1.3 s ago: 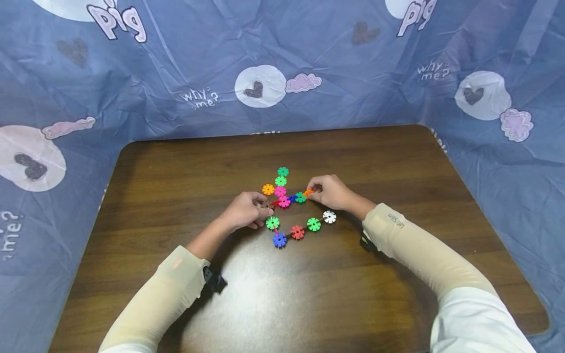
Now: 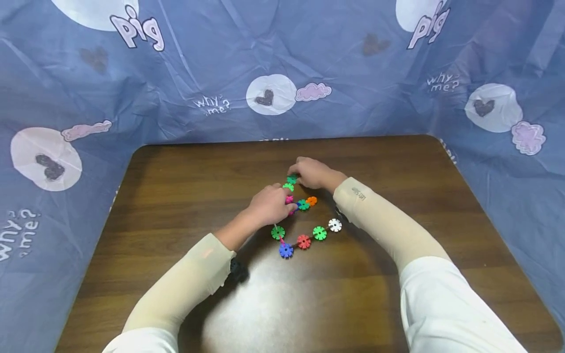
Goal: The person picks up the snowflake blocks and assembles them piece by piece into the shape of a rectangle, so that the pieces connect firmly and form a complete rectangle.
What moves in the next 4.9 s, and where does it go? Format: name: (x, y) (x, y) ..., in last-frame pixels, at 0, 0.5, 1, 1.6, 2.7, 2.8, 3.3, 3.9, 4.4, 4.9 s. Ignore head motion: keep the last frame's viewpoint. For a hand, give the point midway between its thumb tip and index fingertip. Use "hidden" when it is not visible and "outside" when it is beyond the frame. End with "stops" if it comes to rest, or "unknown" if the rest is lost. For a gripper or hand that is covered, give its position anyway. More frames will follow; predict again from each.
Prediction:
multicolored snowflake block assembly: (300, 226) (301, 225) (301, 225) (301, 225) (300, 224) (300, 225) (300, 225) (303, 229) (307, 246) (316, 253)
teal snowflake block: (292, 179) (313, 182) (323, 200) (322, 197) (316, 199) (316, 199) (317, 199) (312, 199) (295, 207) (288, 223)
light green snowflake block: (289, 187) (289, 187) (289, 187) (289, 187) (289, 187) (289, 187) (289, 187) (289, 188) (320, 181) (308, 212)
left hand: (289, 203) (305, 204) (307, 204) (305, 205) (277, 187) (265, 193) (271, 206) (273, 222) (283, 255) (280, 243)
right hand: (289, 179) (310, 181) (319, 195) (315, 193) (310, 192) (310, 191) (308, 182) (285, 188) (314, 180) (307, 212)

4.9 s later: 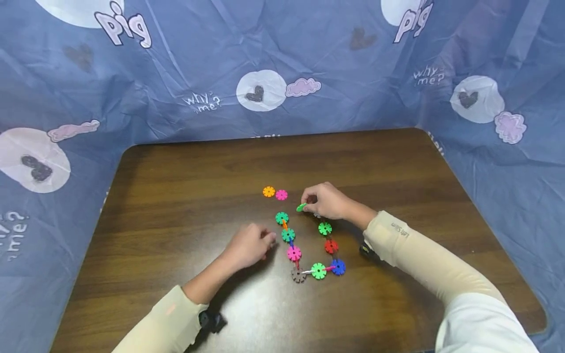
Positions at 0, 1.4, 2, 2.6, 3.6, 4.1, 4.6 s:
light green snowflake block: (301, 207) (292, 216) (293, 217) (293, 218) (294, 216) stops
pink snowflake block: (282, 195) (282, 195) (282, 195) (282, 194) (305, 212) (303, 213) (298, 210)
left hand: (274, 238) (279, 216) stops
right hand: (300, 207) (292, 217) (291, 218) (280, 194) (302, 209) (299, 211) (295, 206)

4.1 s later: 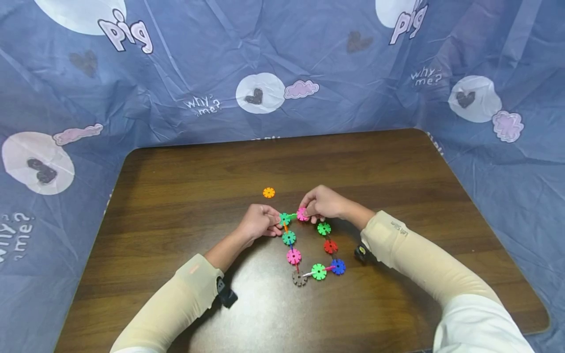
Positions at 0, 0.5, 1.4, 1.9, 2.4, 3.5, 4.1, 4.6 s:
orange snowflake block: (268, 192) (268, 192) (268, 191) (285, 186) (311, 202) (310, 209) stops
right hand: (299, 211) (295, 207) (268, 189) (283, 188) (309, 202) (306, 211) (304, 211) (316, 204)

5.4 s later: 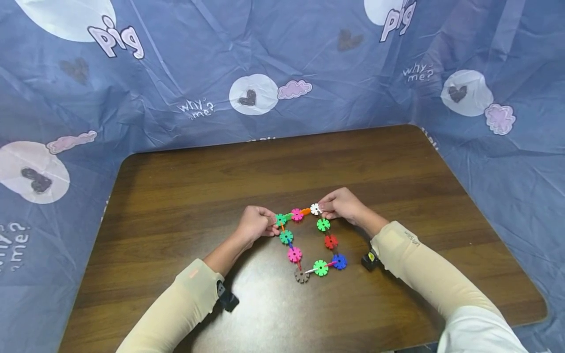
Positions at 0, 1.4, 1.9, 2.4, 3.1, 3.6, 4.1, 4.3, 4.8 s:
multicolored snowflake block assembly: (309, 240) (307, 242) (303, 238) (293, 236) (297, 243) (291, 233) (288, 215) (285, 200) (280, 179)
teal snowflake block: (281, 220) (282, 220) (276, 220) (263, 249) (271, 266) (265, 253) (263, 237) (260, 219) (258, 195)
light green snowflake block: (289, 217) (290, 217) (284, 216) (264, 240) (270, 256) (264, 244) (262, 227) (260, 210) (257, 187)
pink snowflake block: (297, 215) (298, 215) (291, 212) (265, 231) (269, 246) (264, 235) (261, 219) (259, 203) (256, 180)
orange snowflake block: (305, 211) (305, 212) (298, 208) (266, 222) (268, 237) (263, 226) (260, 210) (257, 194) (255, 172)
left hand: (275, 218) (275, 217) (271, 219) (259, 251) (262, 238) (259, 231) (257, 214) (254, 199) (252, 177)
right hand: (315, 206) (312, 206) (309, 200) (322, 204) (327, 219) (319, 217) (315, 199) (310, 185) (304, 167)

